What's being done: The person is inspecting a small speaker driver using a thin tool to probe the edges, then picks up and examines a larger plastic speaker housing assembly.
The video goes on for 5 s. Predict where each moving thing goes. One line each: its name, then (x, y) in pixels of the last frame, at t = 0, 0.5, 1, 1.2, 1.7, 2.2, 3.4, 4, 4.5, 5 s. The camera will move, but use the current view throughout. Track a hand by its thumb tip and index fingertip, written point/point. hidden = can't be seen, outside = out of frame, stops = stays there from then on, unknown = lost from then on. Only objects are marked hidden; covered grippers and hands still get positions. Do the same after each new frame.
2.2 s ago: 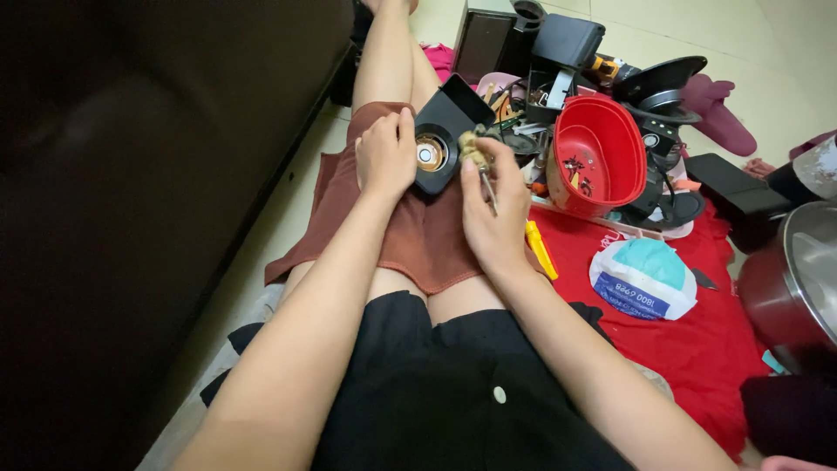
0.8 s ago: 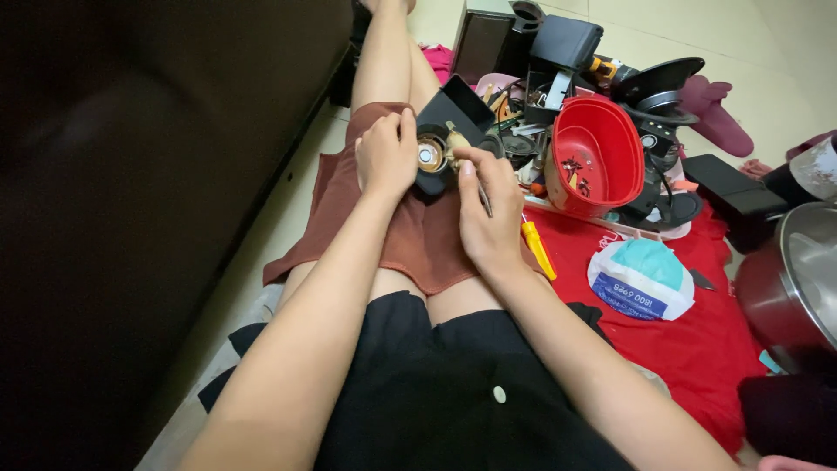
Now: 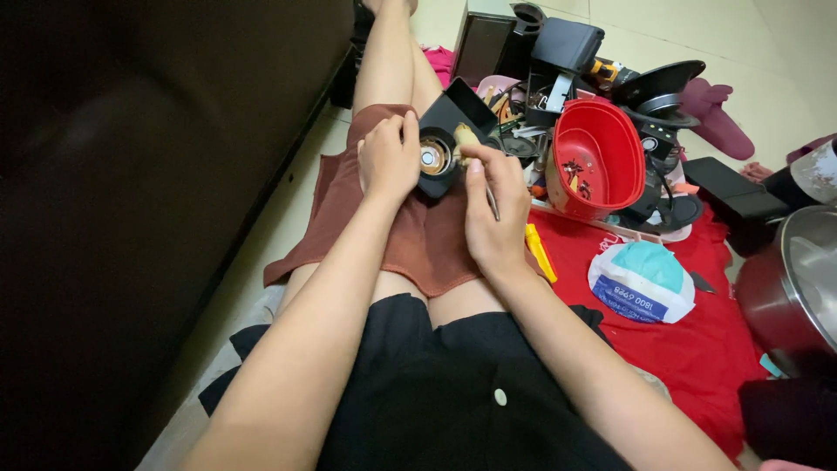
small black speaker with copper driver: (445, 137) (444, 139) (445, 134) (444, 134) (445, 137) (447, 141) (453, 141) (453, 141) (451, 139) (460, 129)
thin metal tool wrapped in yellowish cloth: (475, 157) (461, 168) (464, 167) (469, 164) (469, 164) (464, 170) (475, 174) (479, 169) (479, 163) (462, 163)
right hand: (470, 166)/(456, 150) (467, 167)/(453, 155) (467, 167)/(453, 156) (472, 167)/(455, 155) (467, 170)/(452, 158) (465, 173)/(452, 163) (475, 177)/(460, 167) (478, 174)/(463, 164) (477, 170)/(462, 159) (462, 169)/(453, 147)

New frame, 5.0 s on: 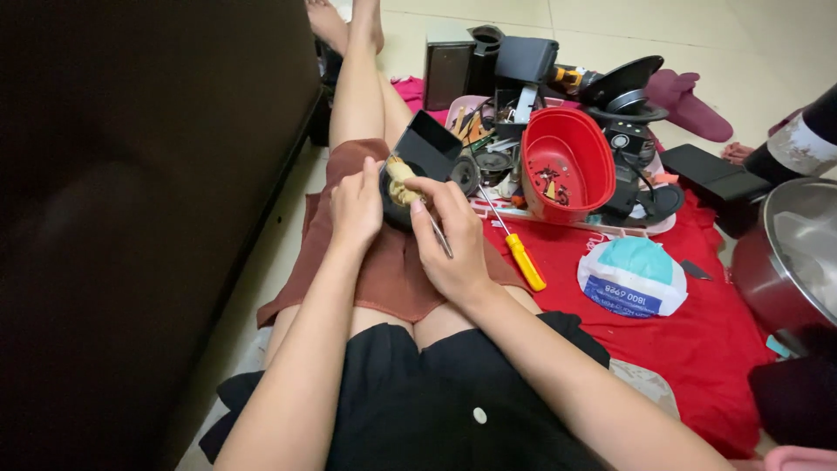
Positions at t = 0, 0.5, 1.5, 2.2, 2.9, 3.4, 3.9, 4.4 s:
thin metal tool wrapped in yellowish cloth: (413, 199) (398, 217) (413, 236) (416, 230) (422, 222) stops
left hand: (367, 155)/(389, 166) (357, 156)/(383, 167) (376, 170)/(383, 167) stops
right hand: (414, 205)/(402, 186) (400, 218)/(387, 206) (419, 208)/(405, 202) (426, 201)/(418, 199) (439, 194)/(431, 190) (436, 194)/(428, 190) (442, 193)/(435, 188) (438, 195)/(430, 193)

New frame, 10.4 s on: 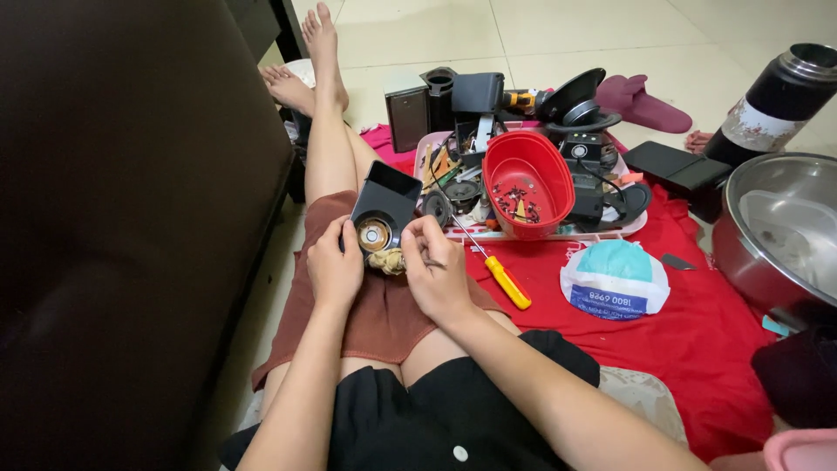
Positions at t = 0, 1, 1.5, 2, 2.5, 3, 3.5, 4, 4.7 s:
small black speaker with copper driver: (382, 215) (383, 217) (382, 209) (381, 210) (385, 209) (391, 221) (379, 237) (391, 237) (527, 185)
thin metal tool wrapped in yellowish cloth: (399, 263) (393, 258) (393, 259) (395, 222) (430, 189) (486, 268) hidden hidden hidden
left hand: (350, 223)/(354, 218) (349, 223)/(354, 217) (350, 222)/(354, 217) (357, 224)/(342, 226) (377, 233)/(350, 237) (375, 242)/(349, 229) (376, 255)/(361, 219) (383, 263)/(381, 223) (513, 157)/(509, 143)
right hand: (407, 235)/(402, 240) (398, 239)/(398, 245) (395, 240)/(391, 240) (396, 232)/(387, 239) (450, 217)/(430, 201) (499, 270)/(491, 247) (403, 270)/(377, 216) (413, 262)/(391, 220) (538, 160)/(533, 135)

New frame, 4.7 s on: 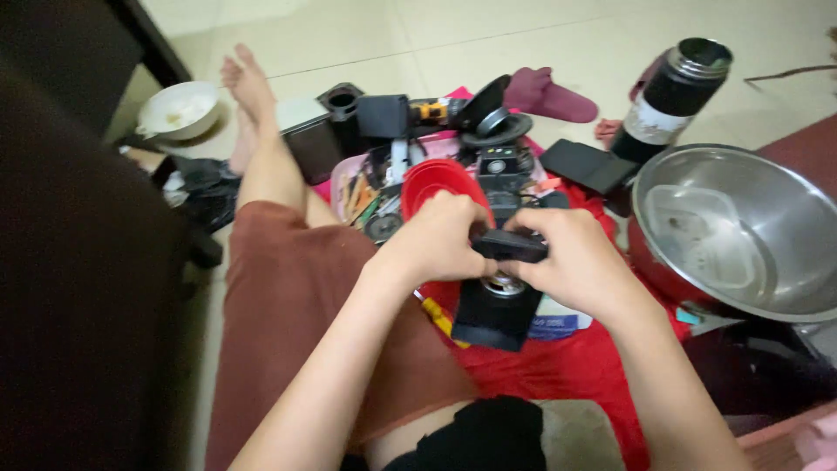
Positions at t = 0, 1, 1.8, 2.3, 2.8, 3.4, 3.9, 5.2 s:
small black speaker with copper driver: (501, 288) (654, 141) (607, 136) (618, 139) (606, 133) (599, 147) stops
left hand: (489, 268)/(484, 243) (427, 177)/(425, 173) (424, 175)/(427, 179) (424, 177)/(425, 183) (428, 179)/(428, 184) (425, 185)/(423, 188) (412, 219)/(402, 196) (457, 273)/(456, 270)
right hand: (515, 270)/(510, 239) (671, 142)/(694, 149) (622, 135)/(640, 125) (626, 142)/(650, 131) (618, 142)/(635, 137) (463, 211)/(464, 169) (417, 324)/(425, 276) (521, 411)/(520, 407)

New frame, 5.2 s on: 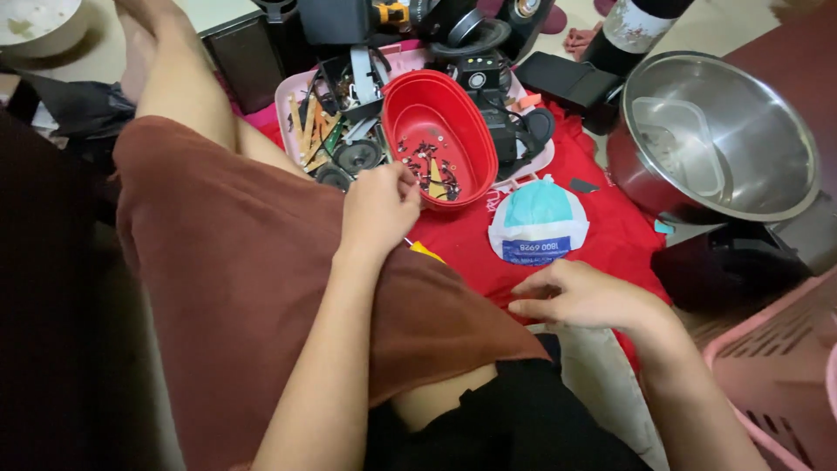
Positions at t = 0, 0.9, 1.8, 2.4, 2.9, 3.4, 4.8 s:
long black plastic speaker housing with grilles: hidden hidden outside outside (333, 127) (173, 181) (188, 198)
left hand: (415, 191)/(413, 189) (420, 189)/(410, 179) outside (570, 220)/(556, 237) (276, 284)/(276, 294) (210, 306)/(212, 321) (207, 326)/(225, 321)
right hand: (517, 313)/(512, 309) (529, 280)/(535, 286) (539, 321)/(536, 323) (488, 310)/(489, 312) (423, 297)/(422, 299) (322, 373)/(324, 334) (364, 224)/(371, 203)

